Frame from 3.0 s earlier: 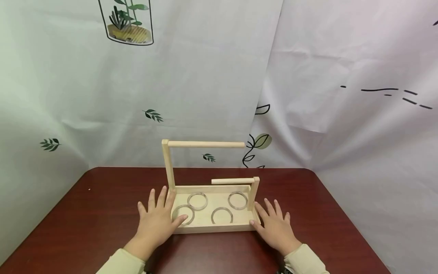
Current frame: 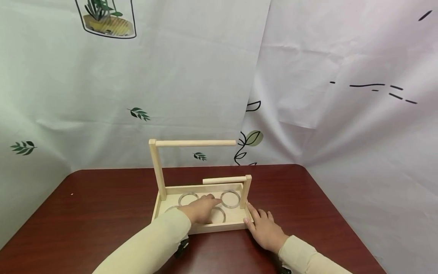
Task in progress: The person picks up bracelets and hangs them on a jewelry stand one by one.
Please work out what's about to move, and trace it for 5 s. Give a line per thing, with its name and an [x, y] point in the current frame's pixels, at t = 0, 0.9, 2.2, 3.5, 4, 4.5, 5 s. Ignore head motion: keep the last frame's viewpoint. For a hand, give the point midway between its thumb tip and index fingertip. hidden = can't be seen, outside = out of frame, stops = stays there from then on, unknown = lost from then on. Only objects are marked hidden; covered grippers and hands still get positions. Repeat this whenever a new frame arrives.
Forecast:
pale lilac bangle bracelet: [216, 215] [216, 215] [205, 208] [189, 193] [197, 188] [206, 184] [214, 183]
left hand: [213, 215] [210, 219] [200, 211] [185, 196] [194, 191] [203, 187] [212, 187]

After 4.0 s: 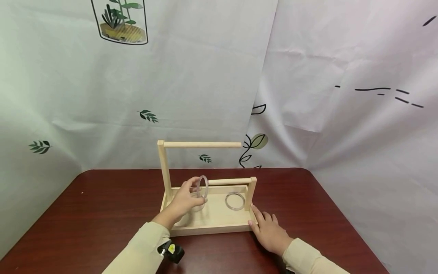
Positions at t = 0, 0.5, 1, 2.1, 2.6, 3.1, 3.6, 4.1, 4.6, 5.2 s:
pale lilac bangle bracelet: [203, 188] [211, 185] [220, 184] [238, 186] [242, 186] stops
left hand: [200, 191] [208, 188] [217, 187] [236, 190] [240, 190] [242, 190] [243, 190] [243, 189] [243, 190] [238, 194]

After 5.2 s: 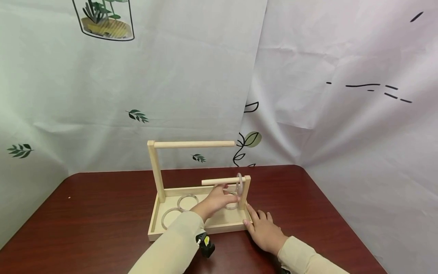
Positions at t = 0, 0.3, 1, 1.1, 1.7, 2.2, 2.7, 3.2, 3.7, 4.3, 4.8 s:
pale lilac bangle bracelet: [231, 201] [231, 201] [231, 201] [231, 201] [231, 201] [230, 203] [229, 205] [229, 206] [227, 206] [220, 206] [212, 201]
left hand: [232, 193] [232, 197] [232, 203] [232, 203] [234, 205] [232, 207] [229, 209] [229, 212] [226, 211] [217, 210] [209, 206]

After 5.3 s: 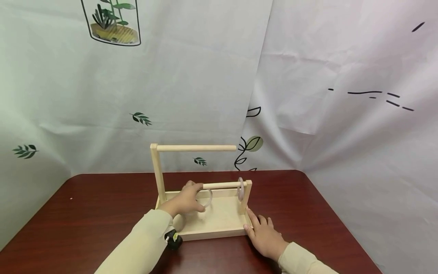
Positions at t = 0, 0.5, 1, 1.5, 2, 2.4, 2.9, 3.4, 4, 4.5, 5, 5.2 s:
pale lilac bangle bracelet: [203, 198] [193, 194] [190, 191] [195, 189] [202, 188] [207, 188] [214, 188] [217, 187] [221, 188] stops
left hand: [201, 202] [191, 196] [189, 192] [192, 188] [198, 188] [205, 188] [212, 187] [215, 187] [220, 188] stops

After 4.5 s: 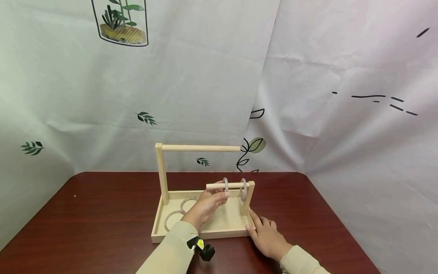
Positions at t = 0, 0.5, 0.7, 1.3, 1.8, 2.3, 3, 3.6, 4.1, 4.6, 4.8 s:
left hand: [224, 190] [224, 189] [224, 189] [226, 191] [225, 191] [222, 193] [209, 197] [194, 207] [178, 213] [166, 218] [163, 219]

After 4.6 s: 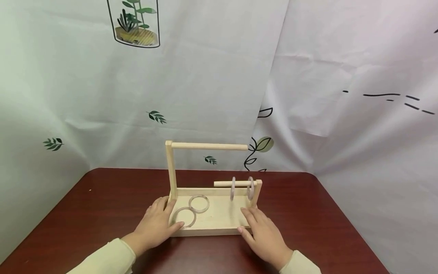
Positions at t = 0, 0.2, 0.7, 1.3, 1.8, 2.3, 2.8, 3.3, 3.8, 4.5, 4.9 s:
left hand: [175, 213] [172, 215] [169, 215] [166, 217] stops
right hand: [237, 221] [234, 221] [224, 224] [213, 223] [202, 216] [189, 204] [184, 201] unknown

